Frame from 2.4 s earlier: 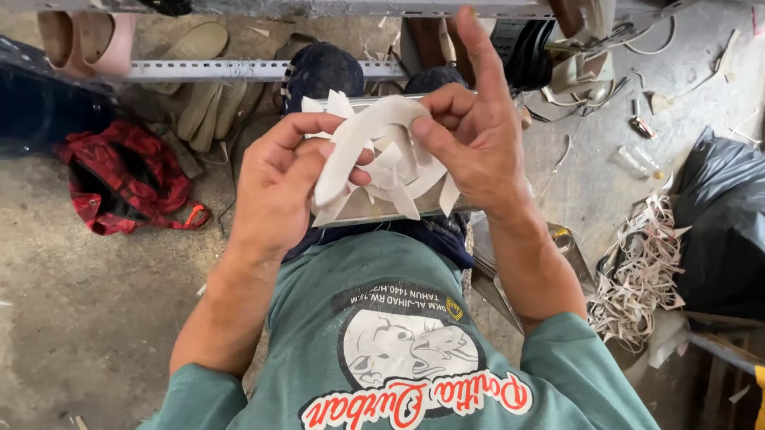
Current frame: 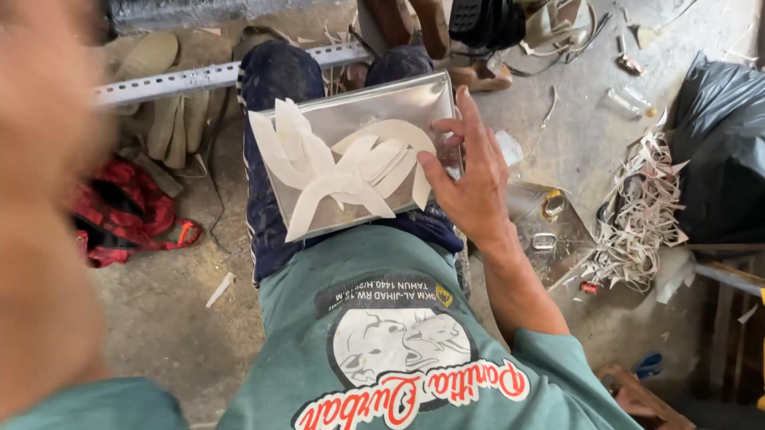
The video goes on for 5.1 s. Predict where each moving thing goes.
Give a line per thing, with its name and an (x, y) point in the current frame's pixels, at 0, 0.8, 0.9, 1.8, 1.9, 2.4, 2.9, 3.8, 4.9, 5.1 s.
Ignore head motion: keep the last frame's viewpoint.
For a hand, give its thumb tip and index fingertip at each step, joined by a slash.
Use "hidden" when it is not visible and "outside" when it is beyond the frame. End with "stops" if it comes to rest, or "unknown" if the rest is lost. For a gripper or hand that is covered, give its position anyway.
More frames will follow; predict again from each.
stack of curved white strips: (313, 161) (313, 161) (313, 161) (313, 161) (313, 161) (313, 161) (313, 161) (313, 161) (317, 180) (312, 189)
curved white strip: (338, 185) hidden hidden hidden hidden hidden (326, 193) (346, 222) (510, 108) (525, 99)
curved white strip: hidden (315, 187) (319, 190) (315, 161) (298, 153) (270, 160) (126, 170) (244, 146) (507, 106) (522, 97)
right hand: (424, 150)/(466, 96) (366, 207)/(374, 185) (390, 193)/(423, 150) (361, 168)/(422, 77) (353, 173)/(418, 87) (433, 116)/(503, 71) (353, 201)/(369, 163) (370, 229)/(396, 138) (518, 148)/(597, 70) (528, 140)/(609, 61)

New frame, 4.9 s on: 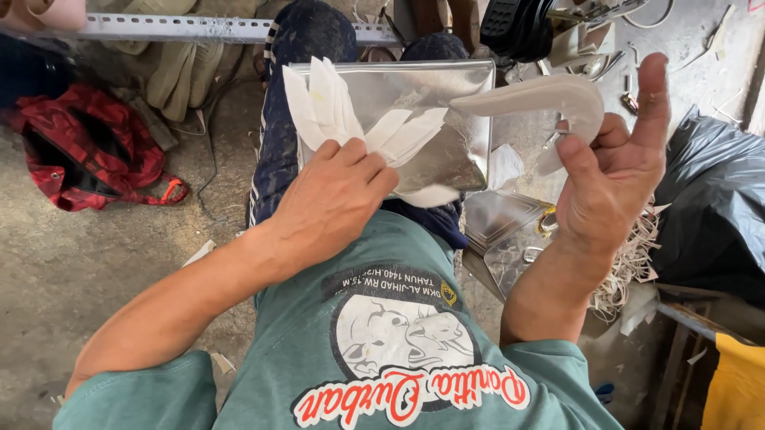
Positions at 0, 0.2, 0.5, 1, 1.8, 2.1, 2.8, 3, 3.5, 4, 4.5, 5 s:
shiny rectangular metal tin: (392, 129) (392, 129) (392, 129) (392, 129) (392, 129) (392, 129) (392, 129) (392, 129) (392, 129) (350, 120) (273, 93) (334, 75)
stack of curved white strips: (353, 134) (352, 139) (370, 142) (379, 137) (360, 64) (349, 74) (381, 98) (378, 114) (471, 71) (482, 61) (347, 1) (280, 90)
curved white strip: (564, 93) (582, 85) (567, 91) (557, 105) hidden hidden hidden hidden hidden hidden hidden hidden
curved white strip: (562, 91) (579, 83) (565, 89) (555, 102) hidden hidden hidden hidden hidden hidden hidden hidden
left hand: (371, 183)/(372, 188) (366, 171)/(366, 166) (362, 157)/(353, 139) (348, 148)/(360, 148) (285, 97)/(366, 49) (363, 114)/(377, 96) (248, 90)/outside (392, 118)/(374, 58) (70, 67)/(2, 8) (267, 100)/(232, 54) (249, 149)/(196, 92) (314, 100)/(327, 73)
right hand: (567, 134)/(659, 68) (580, 127)/(674, 60) (578, 130)/(662, 60) (568, 140)/(645, 84) (395, 113)/(489, 31) (375, 124)/(472, 39) (392, 128)/(500, 29) (386, 144)/(479, 35) (469, 106)/(597, 38) (470, 105)/(537, 57) (366, 42)/outside (424, 81)/(491, 7)

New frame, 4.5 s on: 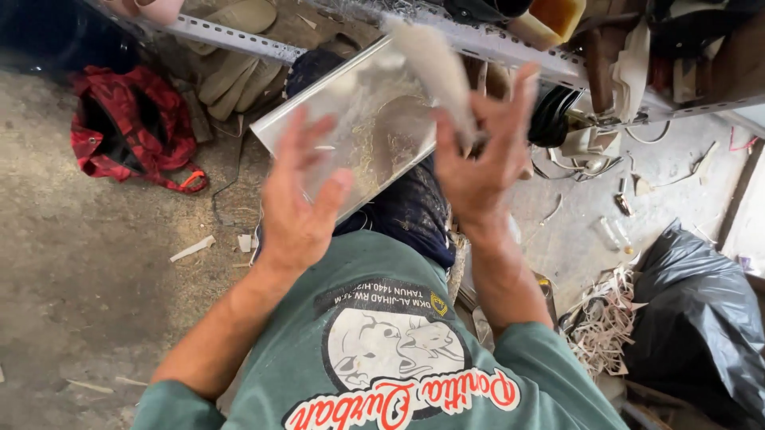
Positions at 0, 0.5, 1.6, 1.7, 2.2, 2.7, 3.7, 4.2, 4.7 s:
shiny rectangular metal tin: (356, 125) (400, 123) stops
stack of curved white strips: (440, 74) (364, 125) (195, 69) (208, 84) (215, 114) (273, 67) (384, 198) (380, 185) (389, 182)
left hand: (335, 165)/(303, 110) (391, 139)/(401, 121) (221, 77)/(241, 64) (235, 98)/(246, 71) (255, 138)/(261, 113) (291, 89)/(311, 73) (399, 215)/(405, 174) (389, 195)/(398, 163) (385, 189)/(404, 165)
right hand: (442, 105)/(505, 85) (480, 146)/(548, 105) (486, 105)/(554, 74) (480, 105)/(541, 77) (475, 93)/(521, 51) (470, 97)/(511, 53) (436, 151)/(482, 102) (481, 177)/(528, 124) (478, 156)/(534, 113)

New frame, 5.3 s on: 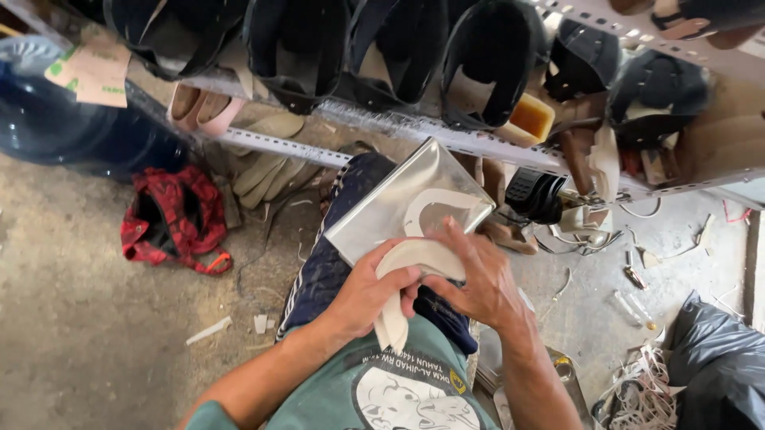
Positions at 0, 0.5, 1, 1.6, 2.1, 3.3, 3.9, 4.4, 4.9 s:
stack of curved white strips: (400, 260) (412, 259) (361, 227) (326, 193) (360, 195) (411, 203) stops
left hand: (419, 272)/(425, 243) (405, 281)/(425, 261) (368, 239)/(385, 251) (348, 216)/(355, 223) (372, 214)/(387, 226) (418, 228)/(411, 209) (423, 226)/(417, 215) (419, 225)/(415, 208) (418, 225)/(414, 204)
right hand: (422, 282)/(445, 220) (439, 276)/(464, 221) (508, 214)/(531, 175) (525, 144)/(533, 118) (546, 133)/(564, 106) (485, 201)/(533, 172) (478, 208)/(490, 184) (458, 228)/(481, 200) (447, 224)/(444, 200)

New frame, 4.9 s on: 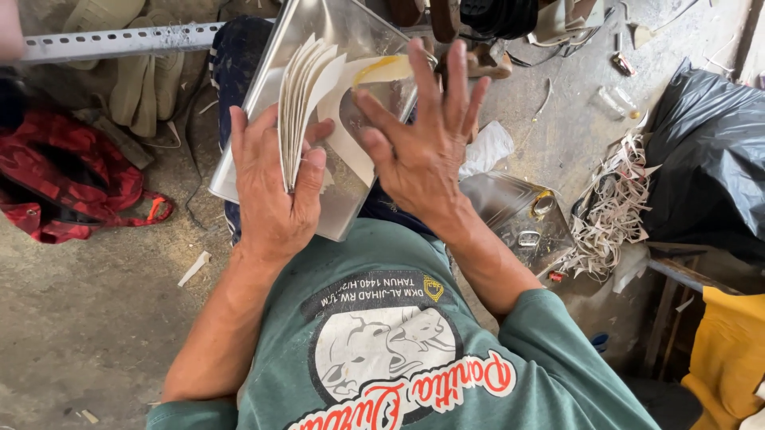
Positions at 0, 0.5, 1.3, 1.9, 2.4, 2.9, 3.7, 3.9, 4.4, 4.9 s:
stack of curved white strips: (299, 110) (294, 112) (290, 108) (301, 112) (296, 112) (294, 111) (293, 115) (283, 111) stops
left hand: (318, 155)/(306, 115) (312, 156)/(309, 145) (308, 152)/(310, 134) (316, 149)/(318, 132) (312, 153)/(310, 136) (313, 150)/(313, 140) (308, 155)/(307, 143) (304, 153)/(303, 140) (300, 149)/(297, 140) (303, 145)/(298, 138)
right hand: (367, 129)/(358, 80) (346, 140)/(352, 62) (359, 138)/(330, 67) (405, 121)/(412, 58) outside unknown

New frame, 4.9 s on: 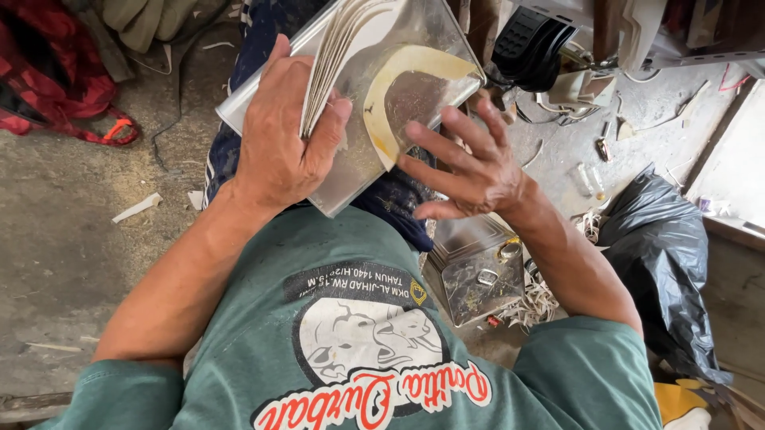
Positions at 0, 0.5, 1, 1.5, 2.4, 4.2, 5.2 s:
stack of curved white strips: (330, 57) (324, 58) (319, 52) (289, 49) (196, 43) (357, 66) (360, 60)
curved white strip with dark mark: (386, 72) (386, 72) (386, 72) (386, 72) (450, 111) hidden hidden
left hand: (342, 98)/(335, 91) (338, 99)/(333, 88) (338, 94)/(336, 83) (317, 96)/(320, 79) (250, 83)/(280, 104) (363, 112)/(356, 94) (363, 107)/(348, 101)
right hand: (413, 211)/(396, 152) (404, 190)/(365, 146) (424, 225)/(393, 169) (421, 136)/(453, 69) (492, 160)/(491, 165) (580, 18)/outside (424, 109)/(454, 60)

